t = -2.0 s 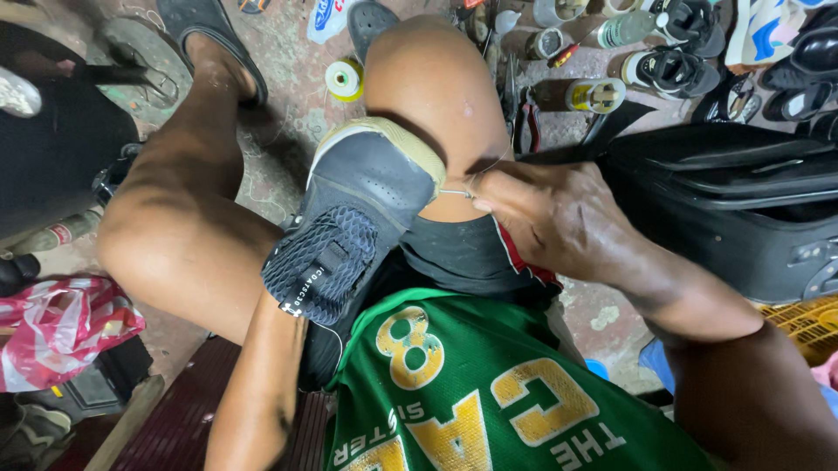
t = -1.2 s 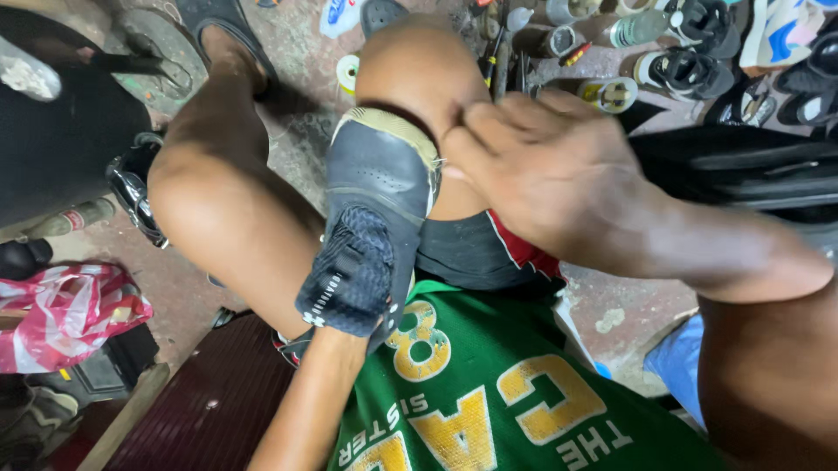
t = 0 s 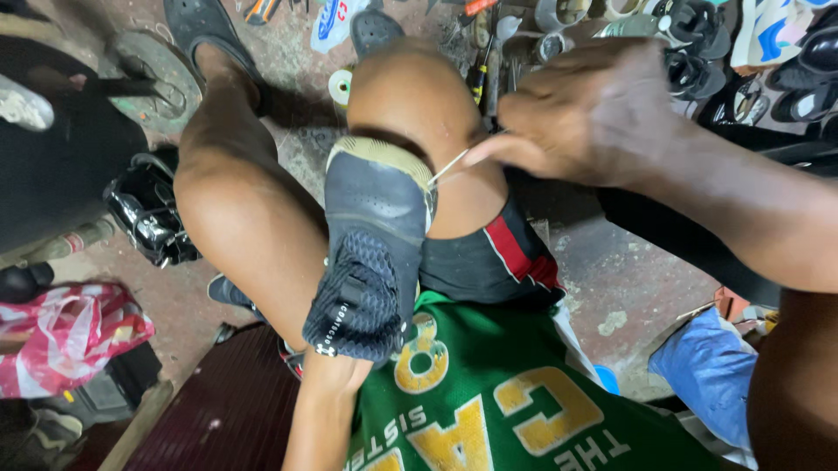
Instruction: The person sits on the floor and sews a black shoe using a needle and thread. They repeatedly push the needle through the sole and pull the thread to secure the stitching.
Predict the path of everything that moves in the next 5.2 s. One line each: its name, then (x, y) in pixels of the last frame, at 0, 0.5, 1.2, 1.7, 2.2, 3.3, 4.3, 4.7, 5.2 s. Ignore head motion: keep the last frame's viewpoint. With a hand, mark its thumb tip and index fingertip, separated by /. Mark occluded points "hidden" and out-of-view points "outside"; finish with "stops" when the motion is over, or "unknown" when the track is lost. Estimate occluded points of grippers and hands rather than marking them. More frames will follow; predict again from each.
black sneaker with tan sole: (372, 246) (365, 219) (365, 219) (351, 183) (336, 189) (369, 245) (349, 263) (349, 258) (351, 246)
sewing awl with wooden handle: (475, 154) (481, 171) (499, 189) (441, 196) hidden (441, 184) (426, 187) (422, 186) (414, 193)
white sewing thread: (448, 166) (445, 173) (432, 194) (424, 204) (504, 146) hidden hidden hidden (403, 168)
left hand: (372, 297)/(381, 278) (369, 277)/(346, 259) (405, 214)/(395, 154) (464, 228)/(416, 120) (456, 229)/(395, 110) (343, 337)/(315, 317) (318, 386)/(325, 405) (331, 375)/(326, 348) (356, 307)/(358, 292)
right hand: (480, 161)/(548, 125) (477, 188)/(539, 157) (467, 205)/(471, 198) (449, 186)/(450, 183) (776, 30)/(770, 25) (400, 225)/(385, 141) (379, 216)/(365, 152) (378, 216)/(366, 152) (387, 237)/(368, 127)

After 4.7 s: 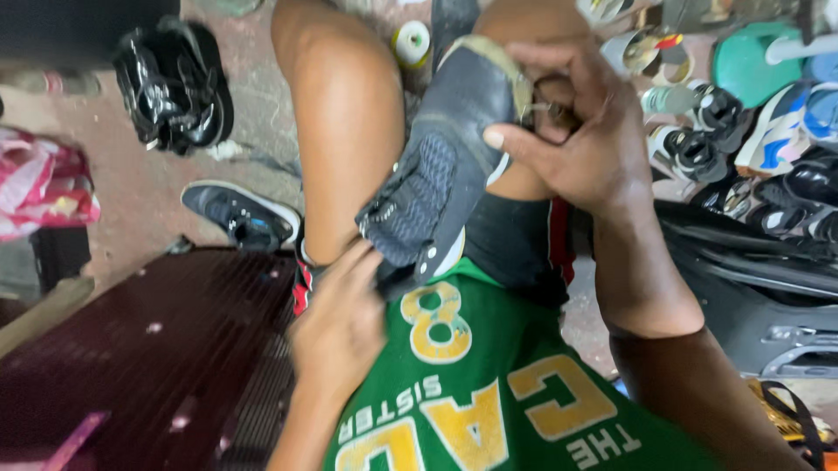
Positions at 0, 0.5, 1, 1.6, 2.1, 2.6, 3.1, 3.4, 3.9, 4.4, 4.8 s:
black sneaker with tan sole: (439, 167) (433, 162) (420, 170) (410, 176) (405, 194) (409, 186) (408, 165) (422, 167) (419, 163) (409, 163) (407, 172)
sewing awl with wooden handle: (555, 114) (544, 117) (528, 111) hidden hidden hidden hidden (476, 85) hidden hidden hidden
white sewing thread: hidden (488, 116) (480, 121) (491, 93) (505, 61) (478, 16) (457, 36) stops
left hand: (358, 289)/(364, 259) (402, 232)/(407, 219) (391, 233)/(392, 224) (391, 231)/(398, 228) (388, 254)/(395, 252) (377, 256)/(387, 255) (340, 152)/(266, 75) (439, 117)/(398, 4) (438, 123)/(395, 14) (439, 121)/(393, 20) (426, 125)/(377, 39)
right hand: (488, 134)/(517, 59) (492, 156)/(530, 34) (471, 148)/(506, 94) (505, 61)/(500, 94) (414, 79)/(435, 104) (462, 20)/(478, 59) (545, 92)/(522, 66) (501, 112)/(478, 80) (513, 123)/(474, 82) (527, 124)/(475, 78) (527, 108)/(480, 86)

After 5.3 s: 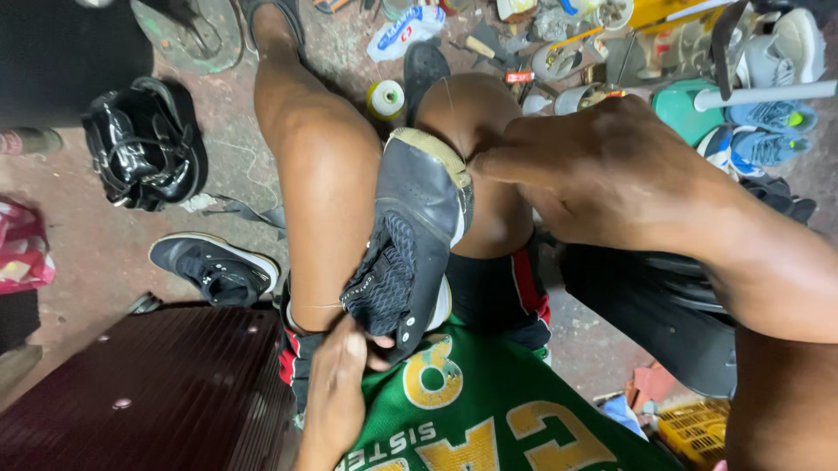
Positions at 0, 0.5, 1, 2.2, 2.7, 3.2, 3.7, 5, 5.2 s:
black sneaker with tan sole: (409, 242) (420, 252) (450, 234) (434, 227) (422, 228) (420, 229) (414, 223) (427, 222) (426, 234)
sewing awl with wooden handle: hidden hidden (549, 204) (585, 206) (615, 217) (615, 217) (615, 217) (615, 217) (606, 232)
white sewing thread: (453, 118) (453, 118) (453, 118) (317, 297) (326, 300) (357, 298) (473, 131) (503, 135) (500, 130)
left hand: (348, 331)/(376, 333) (386, 321)/(406, 271) (434, 304)/(449, 243) (357, 284)/(385, 263) (339, 318)/(311, 265) (291, 334)/(282, 330) (362, 300)/(364, 272) (421, 259)/(420, 264) (421, 253)/(422, 257)
right hand: (535, 183)/(490, 169) (585, 222)/(526, 215) (601, 222)/(583, 209) (556, 230)/(585, 194) (427, 256)/(416, 230) (448, 223)/(445, 204) (427, 233)/(421, 215) (445, 322)/(446, 266) (576, 274)/(607, 220)

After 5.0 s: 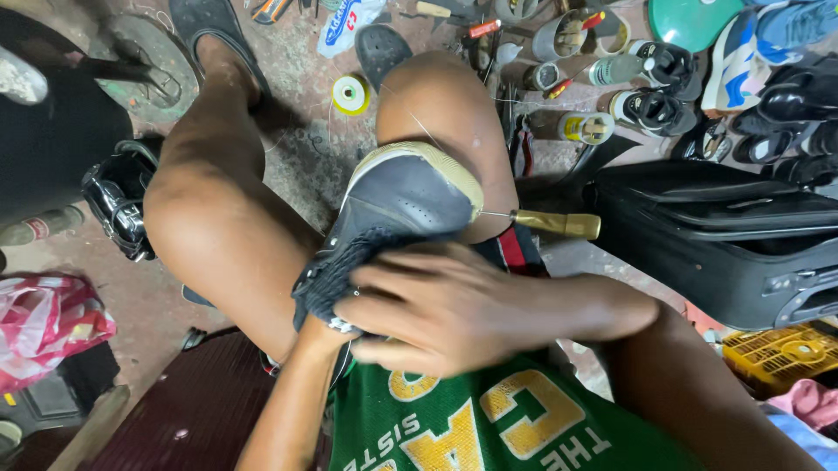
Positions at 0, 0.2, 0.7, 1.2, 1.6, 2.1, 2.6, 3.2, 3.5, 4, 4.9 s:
black sneaker with tan sole: (386, 229) (387, 242) (393, 216) (390, 212) (387, 212) (385, 214) (380, 218) (378, 221) (382, 220) (372, 228) (409, 217)
sewing awl with wooden handle: (550, 222) (526, 226) (505, 210) (496, 194) (492, 193) (489, 198) (485, 204) (484, 209) hidden hidden hidden
white sewing thread: (426, 131) (420, 127) (462, 123) (455, 118) (445, 116) (460, 160) (479, 211) (481, 217) (490, 208) (503, 195) (491, 159)
left hand: (383, 270)/(386, 273) (381, 265)/(384, 267) (381, 224)/(386, 226) (377, 218)/(384, 219) (372, 221)/(381, 218) (374, 238)/(384, 232) (370, 241)/(380, 230) (368, 244)/(378, 229) (367, 241)/(377, 225) (340, 273)/(350, 251) (502, 238)/(502, 228)
right hand: (364, 359)/(351, 306) (493, 282)/(508, 223) (534, 222)/(536, 212) (540, 220)/(520, 218) (528, 221)/(510, 217) (511, 211)/(506, 203) (491, 215)/(519, 207) (490, 217)/(513, 208) (503, 215)/(503, 190) (545, 198)/(582, 172) (499, 262)/(502, 236)

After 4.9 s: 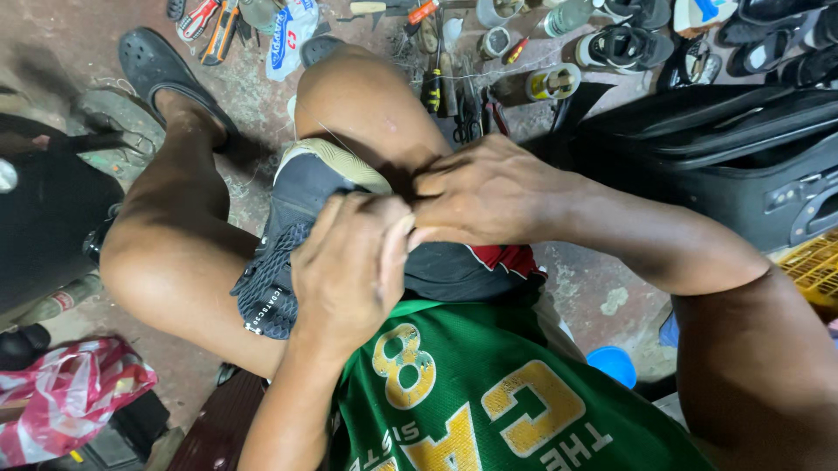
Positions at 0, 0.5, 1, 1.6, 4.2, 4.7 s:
black sneaker with tan sole: (299, 216) (297, 210) (314, 186) (284, 253) (355, 207) (345, 215)
white sewing thread: (340, 141) (402, 186) (342, 141) (265, 269) (514, 217) (435, 217)
left hand: (401, 215)/(393, 207) (403, 219)/(393, 194) (364, 218)/(360, 215) (180, 323)/(175, 302) (410, 233)/(333, 151) (405, 238)/(315, 145)
right hand: (420, 240)/(420, 214) (445, 202)/(477, 180) (402, 200)/(382, 168) (347, 190)/(307, 167) (546, 138)/(533, 135) (520, 189)/(496, 180)

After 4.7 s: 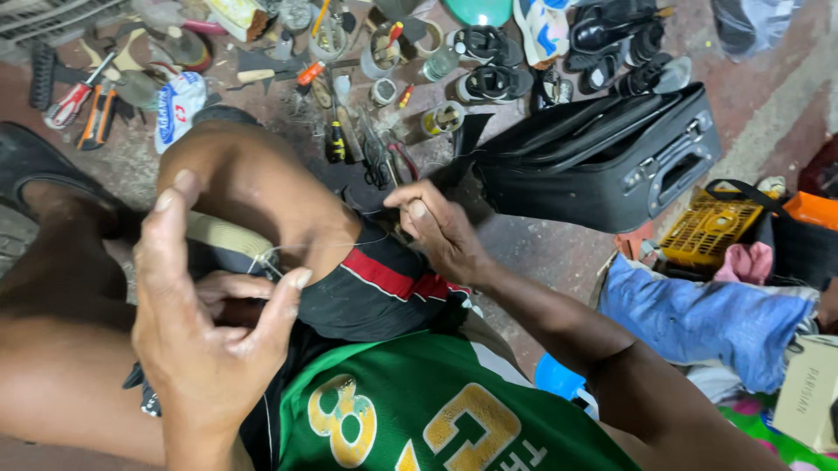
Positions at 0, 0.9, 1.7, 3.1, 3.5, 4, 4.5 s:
black sneaker with tan sole: (225, 262) (178, 318) (158, 335) (180, 306) (195, 293) (206, 297) (209, 296)
sewing awl with wooden handle: hidden (340, 227) (283, 222) (291, 223) (337, 227) (324, 223) (246, 260)
white sewing thread: (327, 249) (284, 246) (157, 432) hidden (140, 449) (289, 236) (113, 447)
left hand: (294, 271)/(165, 195) (83, 408)/(50, 399) outside/(160, 460) (213, 362)/(211, 364) (205, 360)/(206, 345) (214, 361)/(202, 347) (224, 356)/(230, 350)
right hand: (409, 210)/(389, 206) (332, 253)/(302, 199) (265, 269)/(246, 190) (262, 263)/(239, 188) (322, 275)/(258, 161) (306, 237)/(320, 238) (210, 282)/(228, 279)

